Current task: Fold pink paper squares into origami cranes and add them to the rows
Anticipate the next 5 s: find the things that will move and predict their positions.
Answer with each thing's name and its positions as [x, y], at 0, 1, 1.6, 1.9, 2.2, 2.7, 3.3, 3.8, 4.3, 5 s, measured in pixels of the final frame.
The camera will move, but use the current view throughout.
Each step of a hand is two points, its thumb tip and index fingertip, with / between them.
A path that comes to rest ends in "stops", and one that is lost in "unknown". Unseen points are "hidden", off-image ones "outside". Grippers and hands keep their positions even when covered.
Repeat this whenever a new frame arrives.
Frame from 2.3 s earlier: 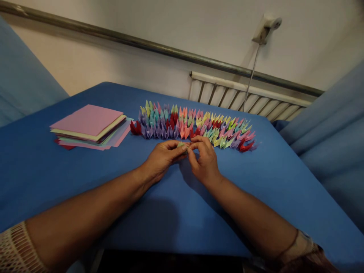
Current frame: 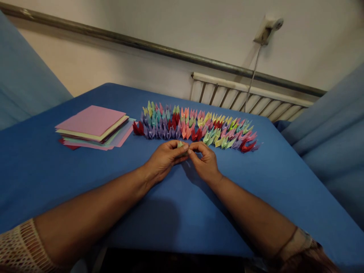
light green origami crane: [183, 146] [188, 146] [187, 145] [190, 145] [190, 147] [189, 149] [185, 152] stops
left hand: [190, 147]/[186, 150] [190, 147]/[185, 148] [190, 148]/[184, 147] [189, 144]/[186, 144] [189, 152]/[189, 144] [190, 154]/[187, 149] [181, 154]/[182, 153] [184, 155]/[186, 156] [182, 155]/[183, 156] [179, 154]/[180, 156]
right hand: [190, 151]/[188, 152] [195, 144]/[195, 143] [191, 149]/[191, 146] [195, 146]/[191, 145] [193, 148]/[189, 147] [191, 150]/[189, 149] [192, 154]/[192, 154] [188, 155]/[186, 153] [190, 155]/[187, 155] [191, 155]/[188, 156]

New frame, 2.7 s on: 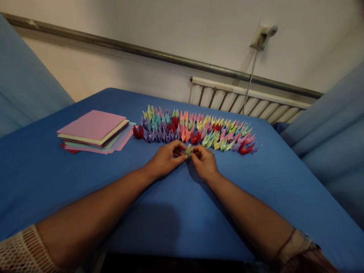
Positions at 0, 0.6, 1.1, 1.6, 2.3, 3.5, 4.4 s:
left hand: [189, 157]/[187, 152] [181, 157]/[182, 157] [183, 158]/[186, 160] [182, 158]/[182, 159] [179, 157]/[179, 159] [178, 157]/[178, 159] [181, 154]/[181, 155]

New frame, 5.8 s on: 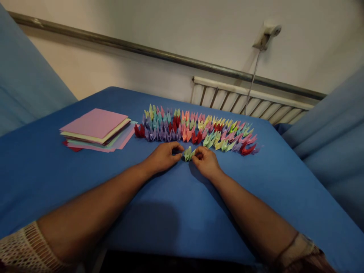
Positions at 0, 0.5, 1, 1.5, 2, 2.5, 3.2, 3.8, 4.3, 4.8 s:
light green origami crane: [189, 155] [186, 159] [184, 160] [182, 158] [180, 158] [180, 160] [148, 152] [133, 143] stops
left hand: [183, 155]/[185, 152] [186, 156]/[187, 154] [188, 152]/[184, 154] [187, 149]/[183, 152] [187, 149]/[183, 153] [187, 149]/[181, 154] [106, 112]/[112, 113] [94, 111]/[98, 114] [100, 112]/[104, 115] [102, 114]/[105, 116]
right hand: [193, 157]/[194, 158] [187, 160]/[188, 159] [187, 161]/[186, 161] [186, 159]/[184, 158] [185, 158]/[185, 160] [185, 160]/[184, 162] [154, 153]/[153, 155] [139, 145]/[139, 146] [139, 147]/[140, 148] [139, 149]/[140, 143]

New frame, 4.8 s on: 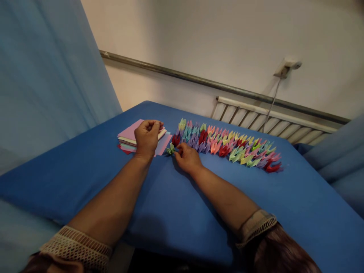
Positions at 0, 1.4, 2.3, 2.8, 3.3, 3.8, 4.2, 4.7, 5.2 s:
light green origami crane: [171, 149] [186, 137] [175, 150] [173, 151] stops
left hand: [159, 122]/[160, 124] [183, 145]/[180, 146] [172, 147]/[173, 143] [164, 135]/[166, 130] [163, 136]/[166, 130] [164, 135]/[167, 132] [177, 141]/[169, 145] stops
right hand: [175, 153]/[176, 148] [188, 139]/[189, 141] [179, 151]/[177, 152] [176, 152]/[176, 154] [175, 153]/[174, 152] [175, 154]/[178, 153] [175, 153]/[176, 151] [175, 151]/[173, 151] [174, 151]/[173, 151]

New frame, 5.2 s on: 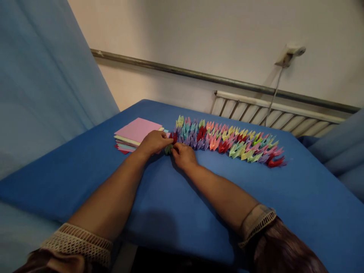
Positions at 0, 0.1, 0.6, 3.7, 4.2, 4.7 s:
pink paper square: [138, 129] [138, 129] [138, 129] hidden [133, 100] [221, 162]
right hand: [172, 149]/[171, 150] [172, 149]/[171, 150] [172, 148]/[171, 150] [209, 184]/[208, 185] [208, 180]/[208, 181] unknown

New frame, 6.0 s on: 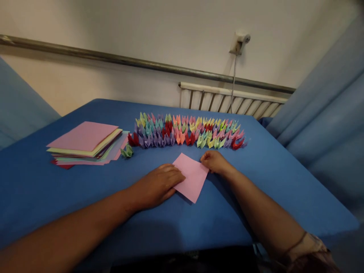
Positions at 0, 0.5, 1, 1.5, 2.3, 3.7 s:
pink paper square: [188, 176] [183, 173] [184, 164] [181, 161] [182, 162] [185, 161]
left hand: [179, 188]/[186, 183] [167, 178]/[172, 175] [170, 168]/[168, 164] [181, 195]/[188, 173] [179, 169]/[178, 153] [175, 165]/[175, 164]
right hand: [203, 163]/[202, 163] [198, 184]/[192, 171] [200, 169]/[203, 168] [189, 168]/[193, 162] [187, 168]/[192, 167] [194, 160]/[194, 157]

